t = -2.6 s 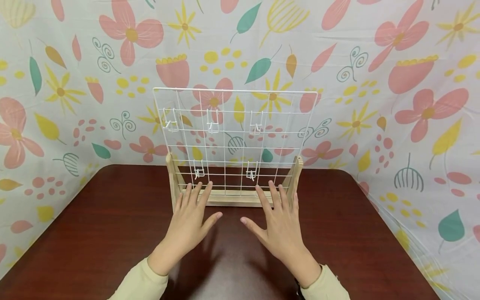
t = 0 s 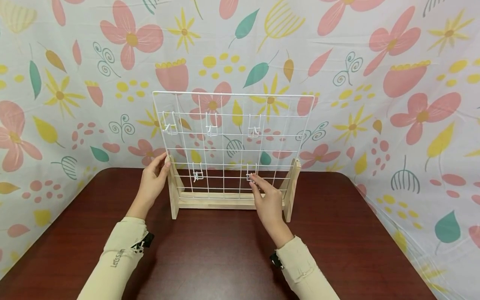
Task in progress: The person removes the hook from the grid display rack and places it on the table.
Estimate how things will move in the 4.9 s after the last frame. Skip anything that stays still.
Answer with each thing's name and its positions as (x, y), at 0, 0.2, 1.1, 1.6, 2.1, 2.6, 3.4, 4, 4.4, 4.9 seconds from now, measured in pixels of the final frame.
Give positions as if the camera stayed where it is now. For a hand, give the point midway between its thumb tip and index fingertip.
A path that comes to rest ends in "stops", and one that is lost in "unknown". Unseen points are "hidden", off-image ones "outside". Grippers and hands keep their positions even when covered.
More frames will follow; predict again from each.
white wire hook: (251, 173) (252, 173) (249, 171) (252, 171) (255, 172) (258, 175) (263, 188) (271, 196) (273, 204) (274, 212)
right hand: (258, 179) (258, 179) (256, 176) (259, 177) (261, 179) (268, 186) (275, 199) (281, 209) (284, 216) (288, 222)

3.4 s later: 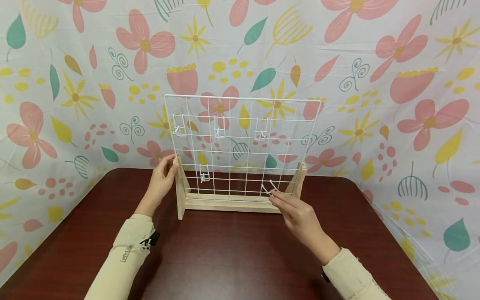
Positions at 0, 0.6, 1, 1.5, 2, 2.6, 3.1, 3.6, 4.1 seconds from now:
white wire hook: (269, 190) (277, 198) (278, 206) (279, 215) (279, 221) (277, 224) stops
right hand: (280, 201) (286, 211) (290, 218) (294, 224) (292, 231) (290, 235) (286, 238) (285, 241) (286, 243)

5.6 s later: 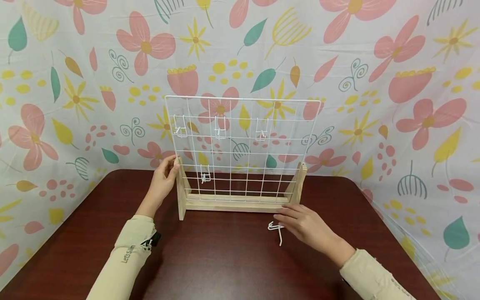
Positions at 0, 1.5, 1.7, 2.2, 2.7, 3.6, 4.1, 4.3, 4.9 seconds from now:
right hand: (285, 220) (281, 169) (279, 164) (275, 148) (272, 137) (268, 133) (269, 131) (269, 132) (270, 139)

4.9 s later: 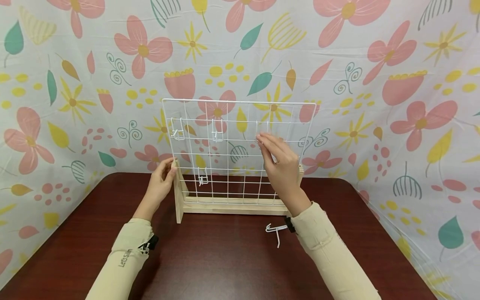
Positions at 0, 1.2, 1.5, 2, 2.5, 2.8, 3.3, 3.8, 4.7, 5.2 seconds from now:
white wire hook: (263, 133) (263, 153) (263, 158) (261, 173) (257, 187) (257, 192) (256, 196) (254, 203) (251, 212) (252, 218)
right hand: (266, 140) (270, 163) (270, 169) (268, 186) (266, 200) (267, 204) (266, 210) (266, 216) (261, 225) (260, 231)

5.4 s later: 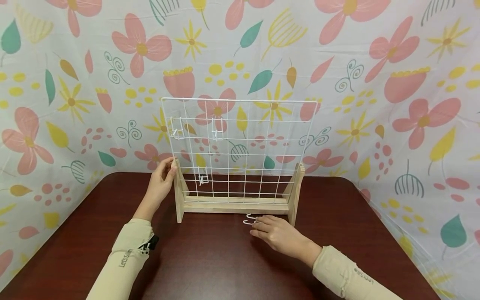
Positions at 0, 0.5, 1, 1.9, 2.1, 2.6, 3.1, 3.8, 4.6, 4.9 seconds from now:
white wire hook: (253, 220) (253, 224) (252, 225) (250, 227) (250, 228) stops
right hand: (262, 233) (263, 237) (260, 238) (259, 242) (259, 244) (259, 245) (259, 245) (252, 229) (242, 201) (240, 194)

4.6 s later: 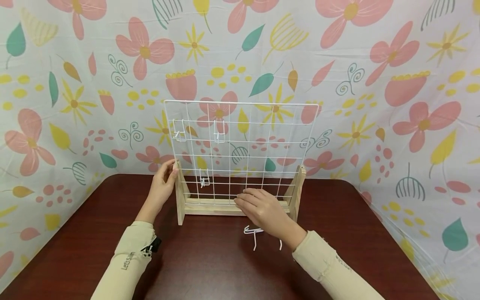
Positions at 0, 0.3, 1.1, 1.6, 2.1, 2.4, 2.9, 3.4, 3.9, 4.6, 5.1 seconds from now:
right hand: (244, 203) (242, 196) (240, 177) (237, 163) (236, 152) (235, 146) (229, 139) (224, 136) (224, 136) (224, 133) (228, 135)

